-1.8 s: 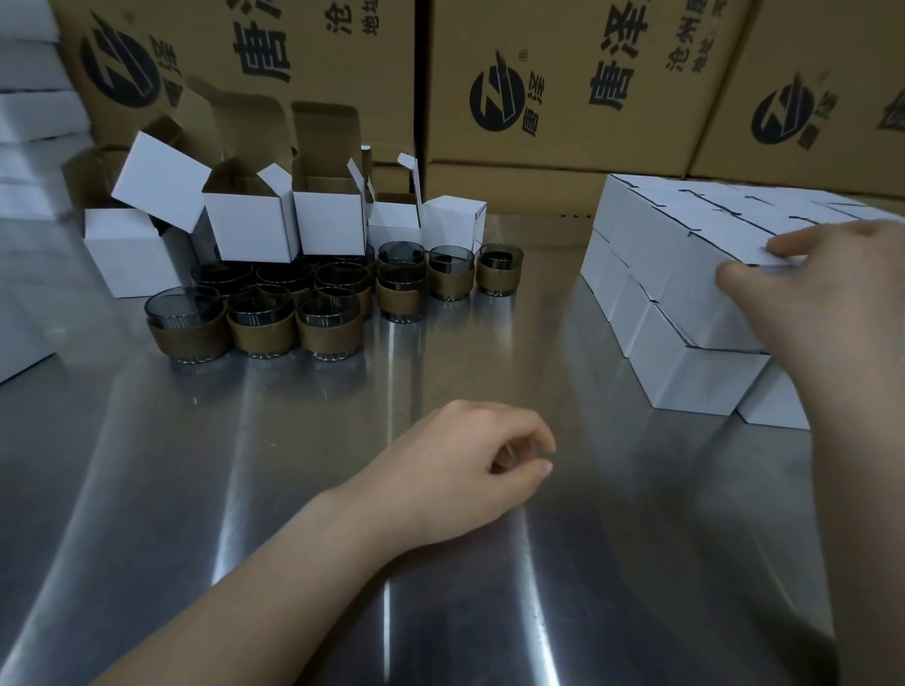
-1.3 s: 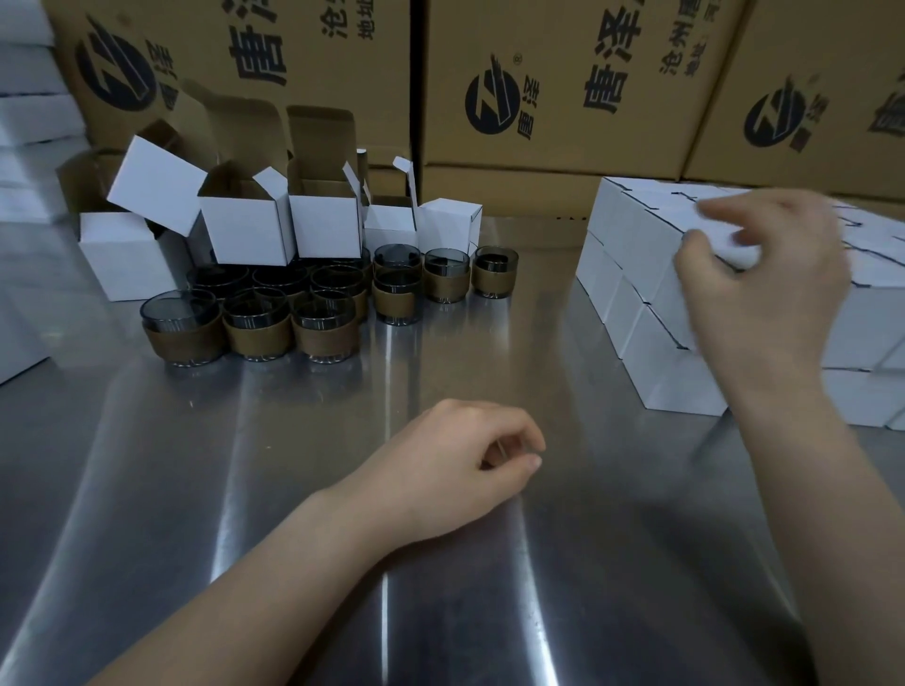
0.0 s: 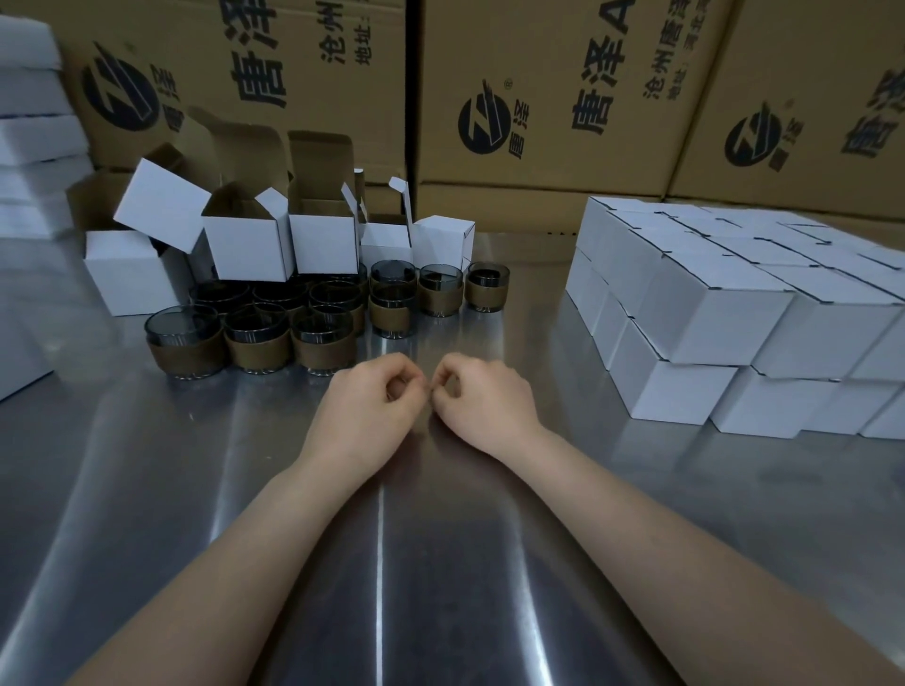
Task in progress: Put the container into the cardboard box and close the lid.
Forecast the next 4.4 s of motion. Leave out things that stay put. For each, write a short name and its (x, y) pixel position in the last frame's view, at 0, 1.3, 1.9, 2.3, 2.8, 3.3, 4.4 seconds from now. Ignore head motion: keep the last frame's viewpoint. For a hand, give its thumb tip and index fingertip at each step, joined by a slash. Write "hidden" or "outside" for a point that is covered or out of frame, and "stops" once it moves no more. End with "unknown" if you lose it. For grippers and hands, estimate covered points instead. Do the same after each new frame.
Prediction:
small white cardboard box: (250, 238) (258, 239) (259, 217) (361, 239) (451, 352) (456, 363) (452, 368)
left hand: (416, 382)/(426, 393) (264, 256)/(271, 212) (243, 212)/(249, 168) (345, 260)/(362, 210) (443, 384)/(476, 328) (462, 387)/(483, 348) (443, 358)/(397, 288)
right hand: (433, 386)/(435, 388) (437, 391)/(433, 393) (438, 392)/(430, 394) (464, 365)/(446, 362) (518, 296)/(491, 312) (469, 305)/(479, 321) (517, 313)/(493, 290)

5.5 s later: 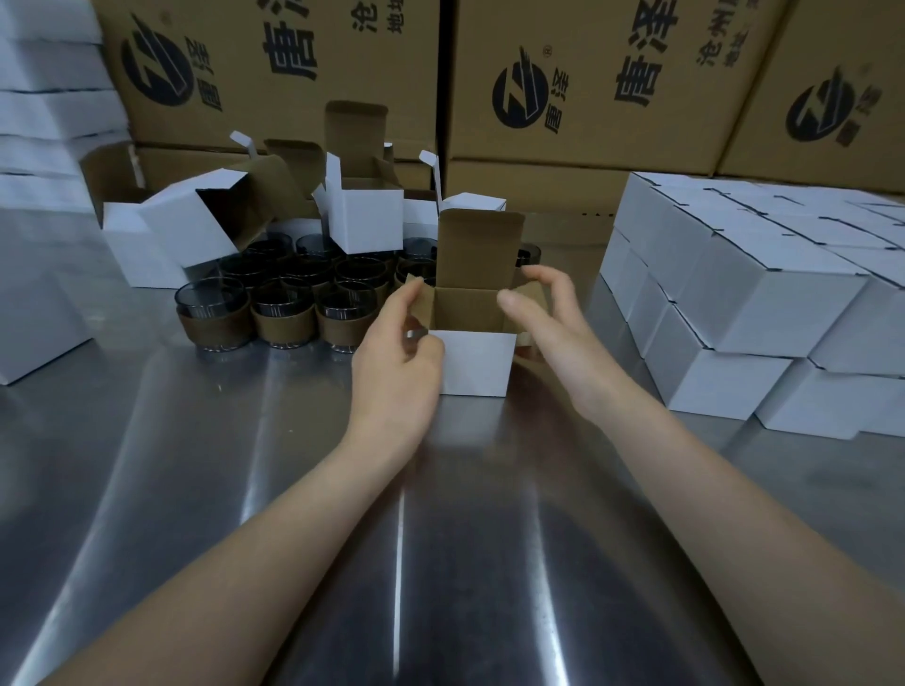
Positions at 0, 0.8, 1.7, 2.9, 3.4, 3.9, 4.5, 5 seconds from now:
small white cardboard box: (472, 342) (476, 339) (477, 339) (481, 359) (476, 349) (477, 354) (476, 344) (486, 344)
glass cup with brown sleeve: (345, 315) (360, 316) (374, 329) (472, 304) (507, 299) (503, 289) (499, 301) (499, 314)
left hand: (423, 336)/(419, 270) (357, 322)/(362, 291) (399, 354)/(340, 274) (487, 343)/(442, 245) (485, 384)/(422, 260) (481, 377)/(424, 256) (487, 375)/(421, 254) (497, 378)/(441, 259)
right hand: (499, 294)/(512, 268) (489, 315)/(523, 257) (503, 295)/(527, 242) (481, 275)/(500, 229) (528, 259)/(530, 226) (499, 277)/(528, 225) (485, 321)/(515, 232) (476, 335)/(502, 253)

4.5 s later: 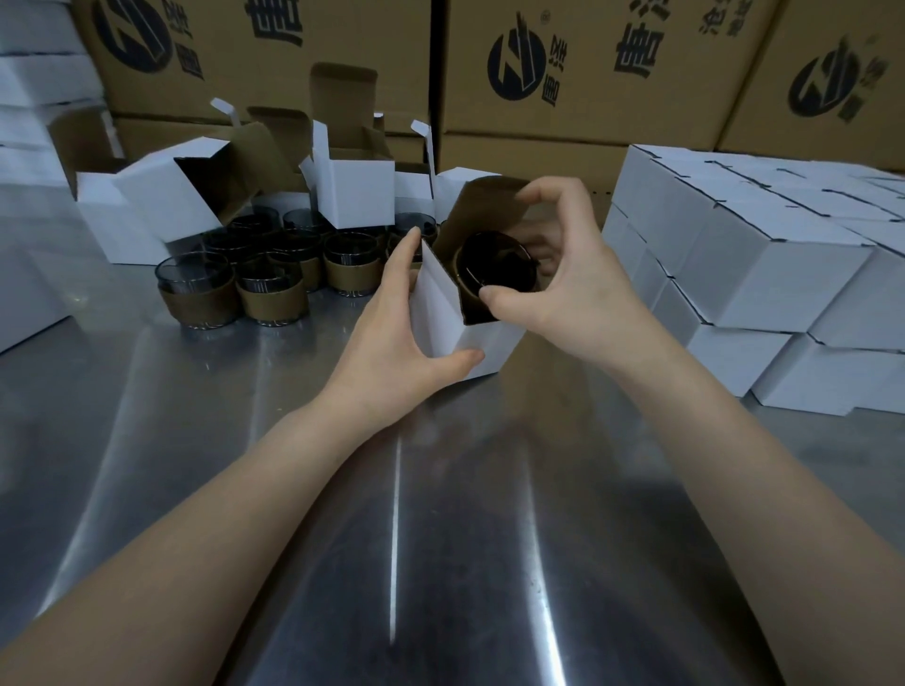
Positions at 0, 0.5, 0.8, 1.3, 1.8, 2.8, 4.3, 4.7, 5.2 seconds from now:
small white cardboard box: (470, 320) (480, 320) (480, 321) (487, 326) (483, 327) (481, 332) stops
glass cup with brown sleeve: (493, 272) (494, 286) (495, 292) (506, 297) (493, 301) (484, 303) hidden hidden hidden
left hand: (481, 351)/(413, 225) (491, 355)/(434, 231) (492, 356)/(440, 231) (500, 359)/(449, 226) (493, 345)/(423, 227) (465, 309)/(466, 263) (433, 282)/(461, 292) (489, 334)/(458, 288) (466, 292)/(462, 269)
right hand: (479, 294)/(510, 200) (469, 310)/(498, 224) (471, 319)/(498, 253) (482, 322)/(493, 269) (494, 275)/(494, 257) (497, 281)/(505, 263) (488, 301)/(485, 280) (484, 304)/(480, 273) (490, 314)/(484, 270)

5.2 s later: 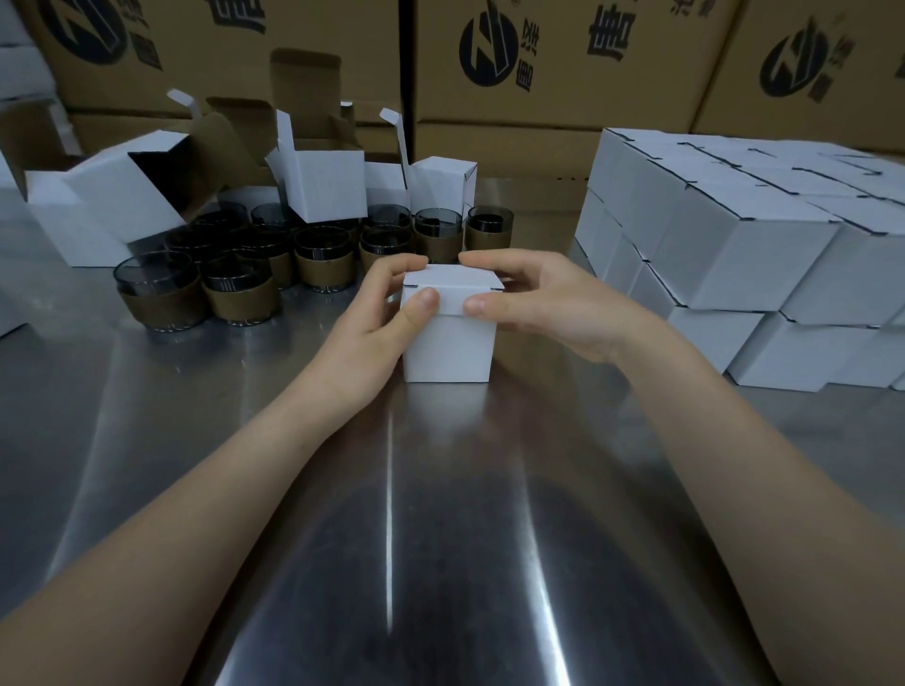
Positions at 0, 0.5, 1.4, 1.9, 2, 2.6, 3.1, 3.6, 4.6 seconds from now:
left hand: (437, 283)/(434, 259) (425, 282)/(441, 264) (432, 284)/(444, 277) (427, 296)/(439, 274) (428, 300)/(440, 276) (424, 300)/(407, 245) (430, 290)/(455, 273) (426, 291)/(452, 267) (424, 283)/(419, 246)
right hand: (464, 305)/(458, 260) (456, 303)/(454, 261) (465, 281)/(453, 269) (461, 297)/(452, 268) (459, 298)/(453, 268) (459, 304)/(459, 262) (480, 262)/(462, 278) (471, 273)/(469, 277) (477, 264)/(469, 274)

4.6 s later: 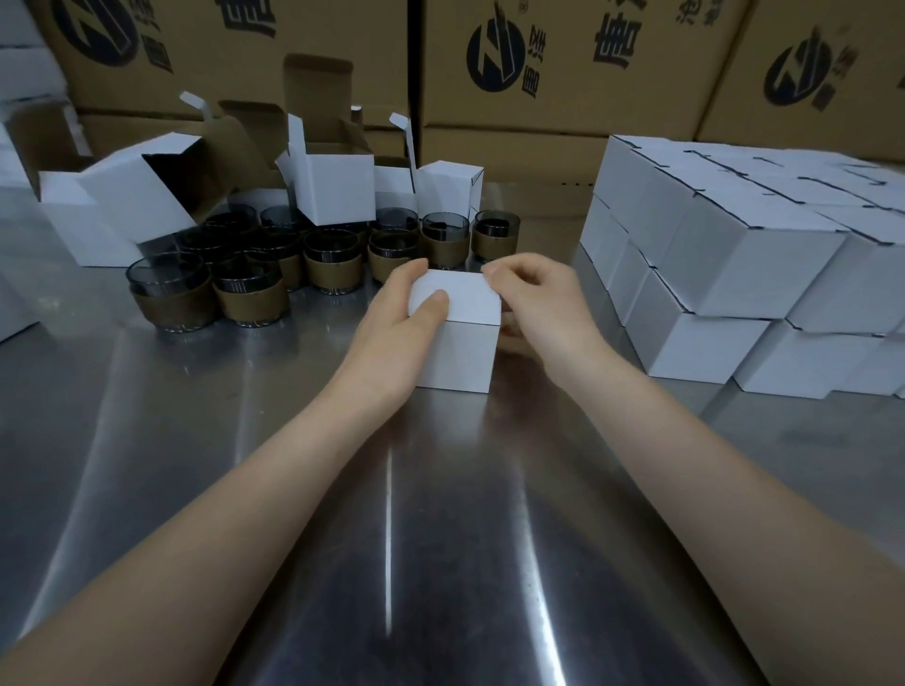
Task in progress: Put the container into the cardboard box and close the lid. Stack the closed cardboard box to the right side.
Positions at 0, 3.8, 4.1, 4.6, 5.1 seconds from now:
small white cardboard box: (454, 332) (572, 216) stops
small white cardboard box: (450, 188) hidden (512, 168) (492, 239) (430, 256)

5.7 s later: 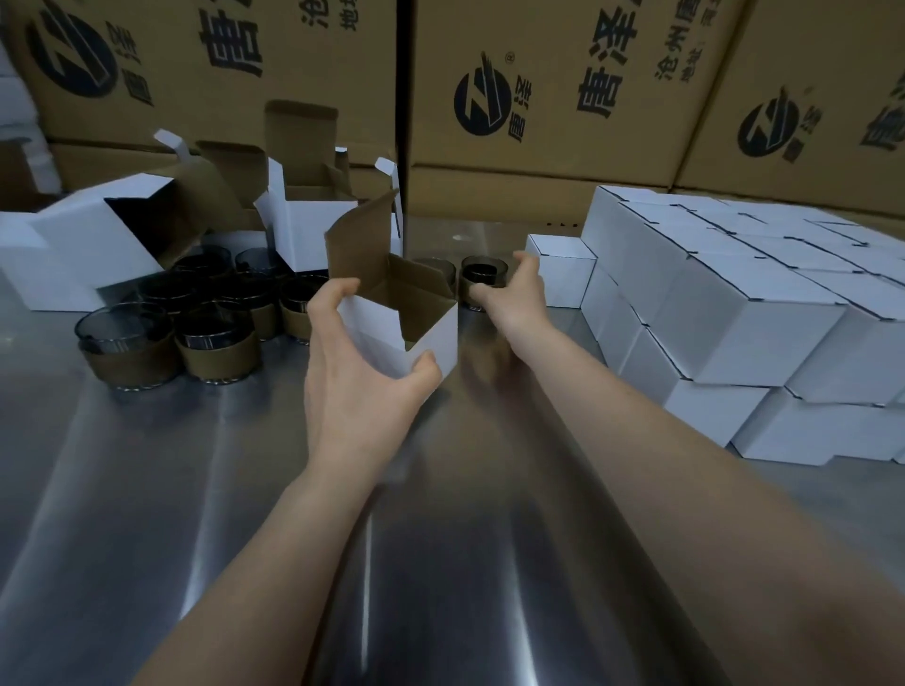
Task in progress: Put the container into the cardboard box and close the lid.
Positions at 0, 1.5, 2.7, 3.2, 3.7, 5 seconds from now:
small white cardboard box: (400, 325) (423, 363) (469, 381) stops
glass cup with brown sleeve: (482, 283) (522, 331) (482, 285) (494, 320) (468, 330) (478, 356)
left hand: (430, 356)/(356, 282) (426, 376)/(391, 281) (489, 388)/(435, 294) (493, 392)/(441, 299) (492, 395)/(442, 299) (489, 384)/(467, 304)
right hand: (472, 285)/(512, 255) (527, 298)/(515, 305) (506, 298)/(515, 240) (484, 342)/(492, 273) (467, 353)/(490, 331) (497, 295)/(493, 297)

